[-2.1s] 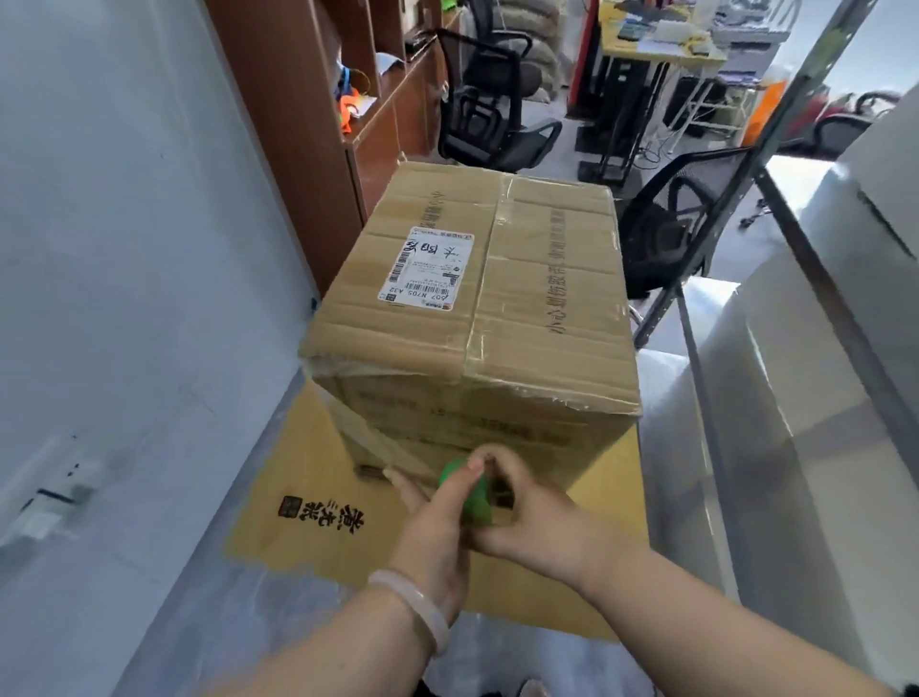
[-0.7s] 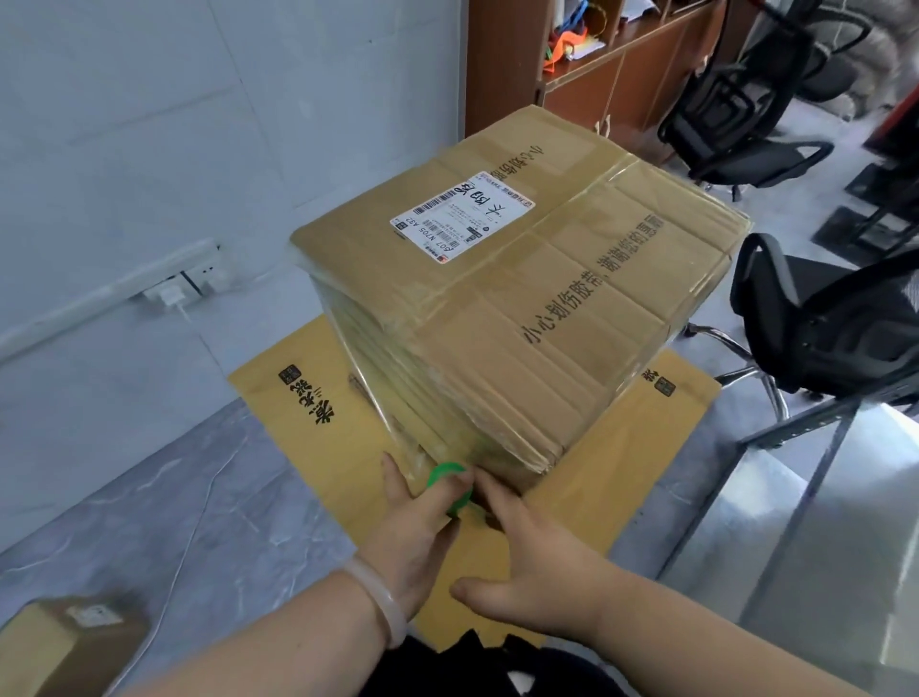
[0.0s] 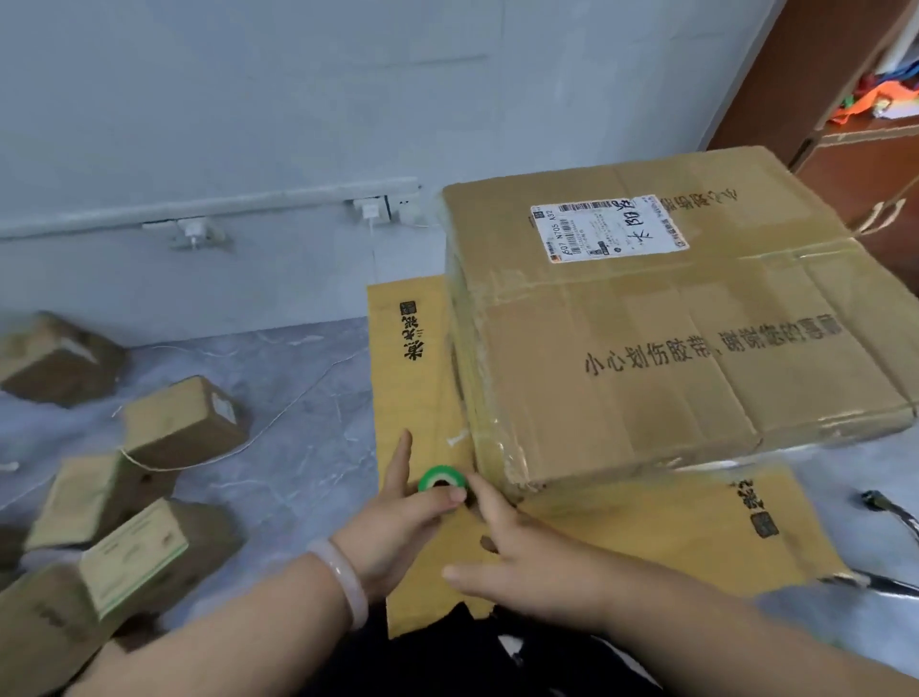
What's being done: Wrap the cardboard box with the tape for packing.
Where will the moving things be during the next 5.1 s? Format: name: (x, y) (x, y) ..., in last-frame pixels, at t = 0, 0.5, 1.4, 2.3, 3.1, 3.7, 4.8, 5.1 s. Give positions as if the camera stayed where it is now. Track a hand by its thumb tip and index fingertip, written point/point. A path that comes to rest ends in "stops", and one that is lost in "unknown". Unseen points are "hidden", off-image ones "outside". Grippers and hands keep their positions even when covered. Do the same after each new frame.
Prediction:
green roll of wrapping tape: (442, 489) (430, 519) (597, 559) (695, 549) (777, 532) (904, 549) outside outside
left hand: (470, 504)/(423, 420) (452, 524)/(397, 459) (623, 554)/(502, 506) (681, 540)/(672, 527) (771, 519)/(718, 513) outside/(800, 570) outside/(845, 464) outside/(843, 407)
right hand: (438, 567)/(455, 455) (436, 575)/(430, 483) (663, 577)/(580, 507) (780, 602)/(680, 528) (857, 565)/(767, 523) outside/(875, 540) outside outside

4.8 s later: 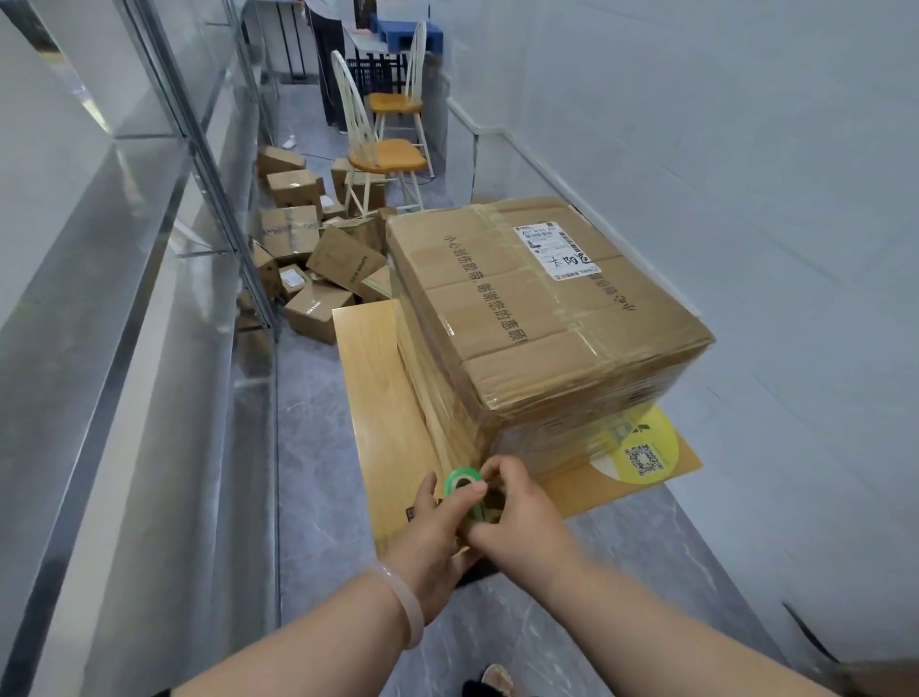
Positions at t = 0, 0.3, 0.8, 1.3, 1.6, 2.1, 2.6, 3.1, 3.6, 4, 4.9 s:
green roll of wrapping tape: (465, 493) (520, 511) (589, 499) (630, 472) (628, 455) (629, 434) (678, 434) (698, 410) (704, 389) (701, 367) (675, 337)
left hand: (487, 489)/(448, 464) (538, 507)/(502, 483) (615, 481)/(566, 476) (644, 468)/(559, 460) (638, 452)/(545, 451) (647, 417)/(536, 444) (695, 412)/(599, 451) (714, 389)/(619, 438) (710, 377)/(631, 426) (712, 345)/(624, 410) (681, 313)/(631, 388)
right hand: (457, 516)/(473, 471) (497, 536)/(513, 507) (591, 531)/(594, 483) (647, 500)/(620, 454) (661, 482)/(615, 439) (680, 458)/(600, 414) (737, 441)/(668, 419) (747, 416)/(692, 393) (741, 404)/(702, 375) (732, 379)/(698, 359) (695, 338)/(671, 338)

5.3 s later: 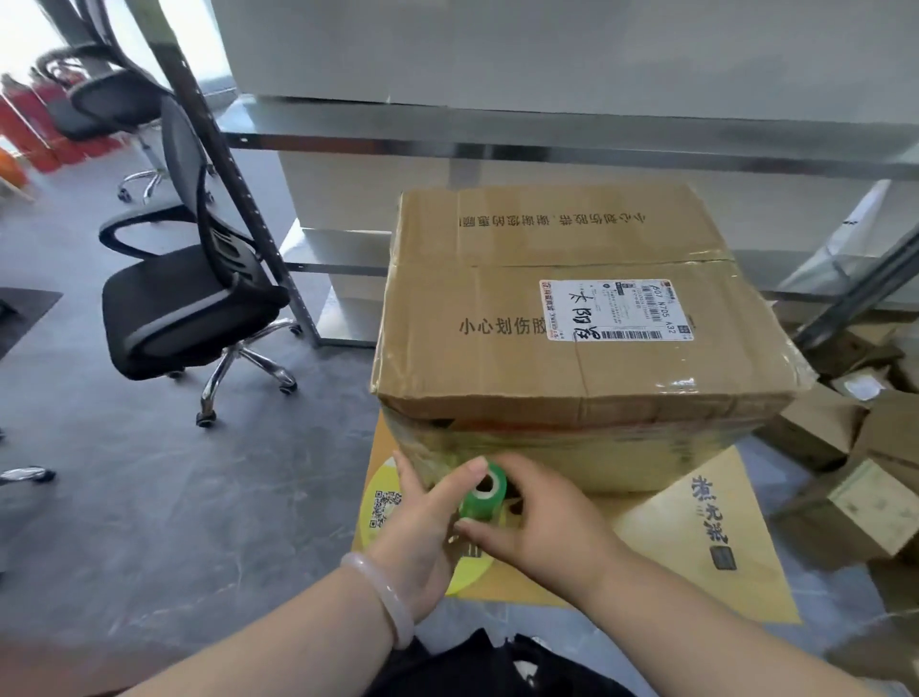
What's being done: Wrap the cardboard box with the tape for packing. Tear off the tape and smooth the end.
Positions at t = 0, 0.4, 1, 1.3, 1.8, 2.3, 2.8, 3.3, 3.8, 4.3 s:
green roll of wrapping tape: (482, 494) (524, 518) (611, 502) (609, 495) (626, 519) (613, 516) (606, 525) (605, 533) (598, 552) (590, 561)
left hand: (501, 473)/(431, 423) (551, 503)/(470, 463) (614, 484)/(483, 461) (604, 468)/(487, 457) (540, 516)/(480, 483) (519, 468)/(515, 463) (523, 470)/(512, 484) (516, 455)/(517, 470) (520, 466)/(524, 484) (533, 478)/(534, 501)
right hand: (452, 527)/(468, 476) (521, 559)/(510, 486) (580, 524)/(595, 474) (585, 514)/(562, 466) (553, 501)/(553, 467) (542, 495)/(549, 468) (534, 489)/(530, 468) (532, 480)/(530, 485) (538, 481)/(539, 484) (533, 483)/(536, 491)

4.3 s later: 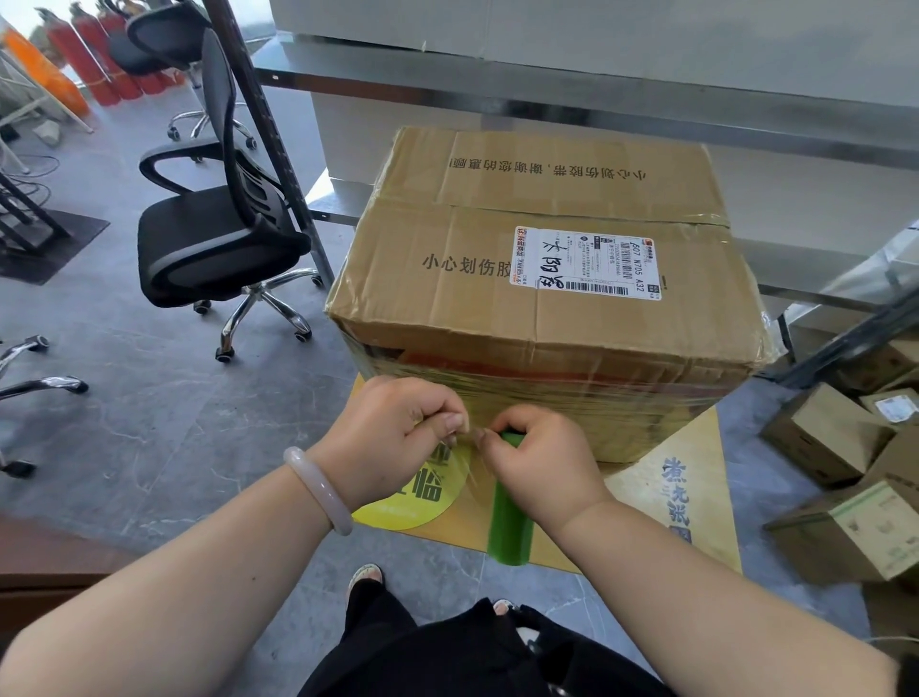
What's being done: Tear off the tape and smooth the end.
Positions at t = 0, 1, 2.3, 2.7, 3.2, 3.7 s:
green roll of wrapping tape: (511, 500) (533, 489) (538, 502) stops
left hand: (466, 413)/(468, 438) (458, 386)/(469, 407) (484, 404)/(481, 420) (487, 422)/(480, 435) (486, 412)/(482, 427) (500, 375)/(475, 389)
right hand: (478, 426)/(481, 435) (532, 504)/(526, 480) (446, 455)/(441, 465) (412, 435)/(431, 414) (444, 444)/(432, 437) (474, 421)/(456, 440)

